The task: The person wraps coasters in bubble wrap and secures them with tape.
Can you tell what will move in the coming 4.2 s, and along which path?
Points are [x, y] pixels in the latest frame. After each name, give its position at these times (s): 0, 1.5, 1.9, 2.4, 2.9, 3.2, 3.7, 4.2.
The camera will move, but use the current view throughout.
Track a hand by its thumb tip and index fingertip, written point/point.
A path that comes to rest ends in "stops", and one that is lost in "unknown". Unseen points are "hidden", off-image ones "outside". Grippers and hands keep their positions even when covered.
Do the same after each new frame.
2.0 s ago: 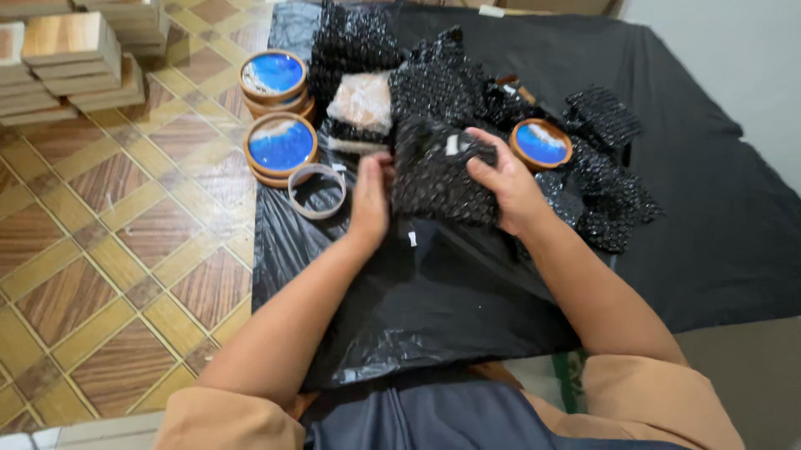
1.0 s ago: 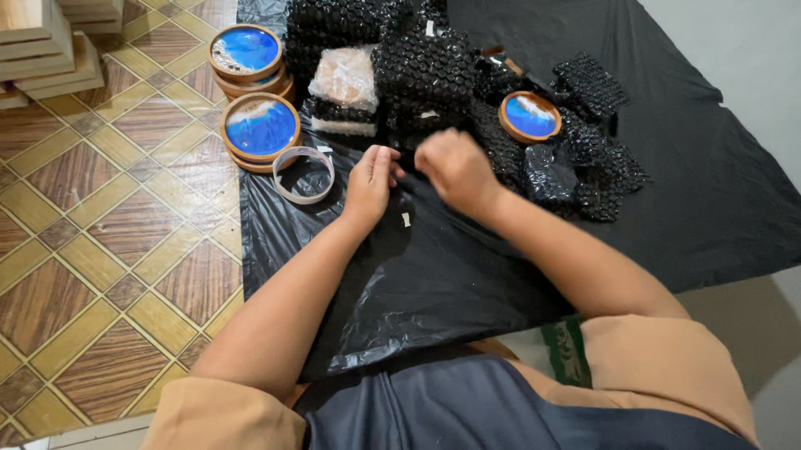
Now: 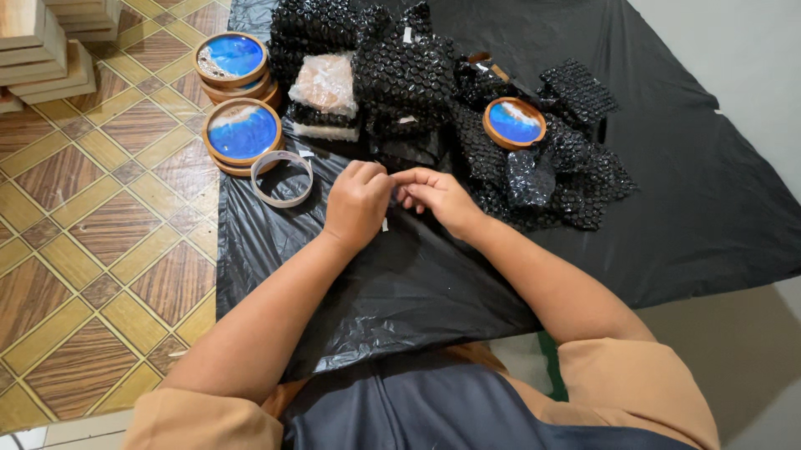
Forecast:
round wooden coaster with blue resin: [514, 122] [523, 112] [534, 110] [620, 80] [633, 73] [630, 78] [636, 73] [580, 69]
black bubble wrap offcut: [531, 177] [531, 177] [524, 159] [514, 134] [512, 90] [506, 87] [501, 51] [517, 156]
left hand: [394, 176]/[387, 186] [411, 213]/[408, 178] [483, 178]/[486, 154] [478, 124]/[477, 118] [494, 5]/[477, 37] [472, 18]/[458, 53] [466, 5]/[484, 12] [534, 106]/[533, 105]
right hand: [410, 188]/[391, 179] [491, 139]/[519, 113] [503, 123]/[535, 114] [631, 76]/[594, 86] [641, 90]/[593, 80] [638, 85]/[617, 71] [649, 88]/[614, 79] [564, 95]/[578, 66]

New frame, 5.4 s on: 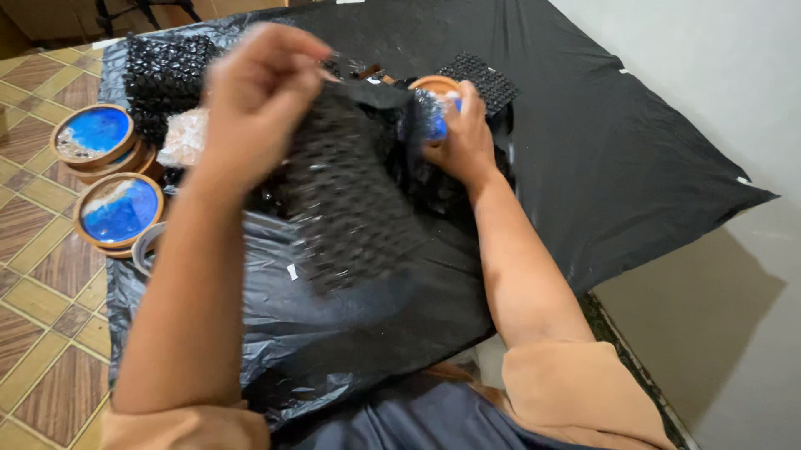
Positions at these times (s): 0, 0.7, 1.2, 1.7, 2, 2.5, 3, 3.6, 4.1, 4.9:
round wooden coaster with blue resin: [437, 108] [393, 134] [366, 162] stops
round wooden coaster with blue resin: [119, 209] [119, 209] [119, 209] [119, 209] [119, 209] [119, 209] [119, 209] [119, 209] [115, 203] [275, 225]
rectangular black bubble wrap sheet: [344, 200] [326, 289] [309, 307] [283, 287] [257, 291] [159, 286] [233, 311] [237, 314] [223, 316] [218, 346]
black bubble wrap offcut: [400, 131] [313, 196] [299, 212] [412, 99] [391, 113] [341, 118] stops
left hand: [311, 73]/[323, 61] [243, 242]/[254, 234] [258, 258]/[244, 254] [216, 258]/[205, 256] [211, 250]/[201, 248] [115, 312]/[137, 297] [237, 370]/[223, 348] [187, 249]/[171, 261] [154, 212]/[71, 188] [280, 274]/[217, 187]
right hand: [421, 133]/[446, 91] [383, 163]/[400, 123] [320, 211]/[311, 170] [433, 103]/[451, 77] [403, 119]/[421, 86] [312, 219]/[272, 204] [276, 316]/[274, 296] [270, 329]/[242, 288] [269, 331]/[240, 288] [295, 236]/[259, 213]

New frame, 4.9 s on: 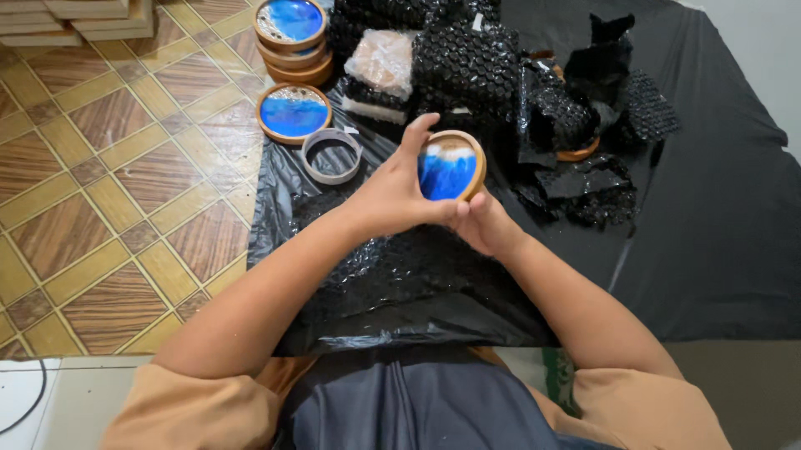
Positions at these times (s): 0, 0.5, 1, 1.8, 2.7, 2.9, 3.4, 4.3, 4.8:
round wooden coaster with blue resin: [448, 169] [465, 176] [423, 204] [412, 187] [414, 185] [415, 193] [412, 189] stops
rectangular black bubble wrap sheet: [382, 256] [413, 233] [396, 239] [406, 226] [416, 224] [416, 231] [394, 218] [389, 218] [413, 198]
left hand: [467, 215]/[436, 114] [423, 278]/[390, 223] [380, 217]/[391, 189] [376, 185]/[377, 159] [410, 197]/[399, 166] [412, 202]/[404, 162] [355, 154]/[353, 146] [364, 159]/[352, 162] [403, 182]/[408, 179]
right hand: [478, 186]/[445, 152] [538, 165]/[454, 130] [407, 265]/[406, 176] [402, 231]/[396, 169] [416, 183]/[414, 155] [412, 187]/[414, 157] [399, 232]/[400, 163] [393, 237]/[396, 163] [410, 232]/[412, 157]

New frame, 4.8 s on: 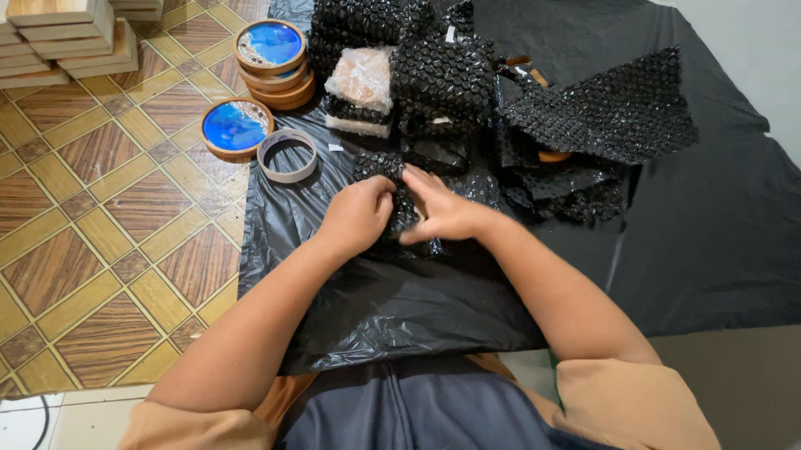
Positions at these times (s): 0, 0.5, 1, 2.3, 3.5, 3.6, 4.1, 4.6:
rectangular black bubble wrap sheet: [398, 210] [410, 224] [424, 225] [406, 201] [399, 207] [398, 207] [391, 206] [389, 206]
roll of clear tape: [288, 155] [288, 155] [288, 155] [288, 155] [288, 155] [288, 155] [288, 155] [292, 131]
left hand: [388, 195]/[393, 191] [393, 218]/[403, 187] [390, 221]/[404, 190] [398, 221]/[399, 186] [389, 208]/[382, 185] [388, 208]/[383, 185] [377, 188]/[378, 185] [331, 162]/[322, 154]
right hand: [399, 244]/[396, 169] [413, 172]/[407, 152] [426, 152]/[424, 133] [405, 192]/[408, 141] [411, 189]/[408, 172] [407, 187]/[403, 176] [393, 198]/[393, 175] [387, 208]/[390, 171]

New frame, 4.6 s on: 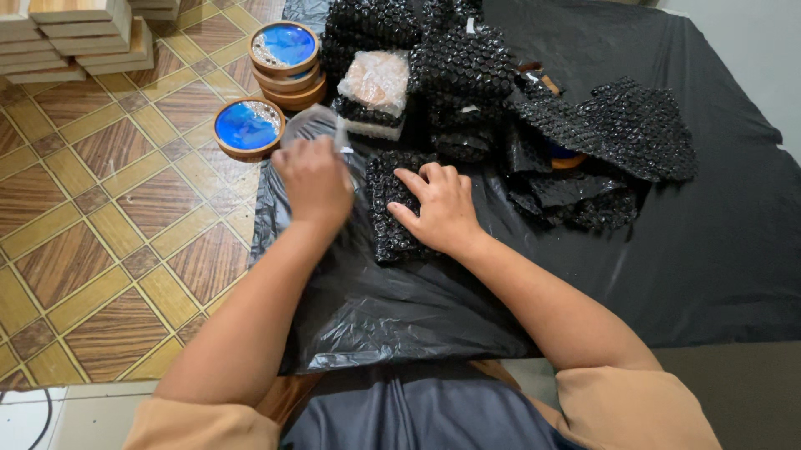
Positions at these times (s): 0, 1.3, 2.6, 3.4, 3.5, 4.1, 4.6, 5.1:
rectangular black bubble wrap sheet: [398, 209] [417, 217] stops
roll of clear tape: [312, 132] [395, 170] [388, 179] [389, 183] [388, 184] [384, 185] stops
left hand: [341, 163]/[332, 156] [408, 204]/[413, 193] [403, 192]/[400, 192] [408, 194]/[401, 174] [407, 192]/[404, 173] [405, 193]/[404, 188] [411, 198]/[410, 196] [409, 197]/[410, 194]
right hand: [395, 211]/[399, 174] [412, 183]/[413, 169] [427, 178]/[415, 168] [419, 186]/[418, 186] [420, 186]/[419, 186] [428, 178]/[423, 175] [418, 192]/[421, 190] [418, 193]/[422, 194]

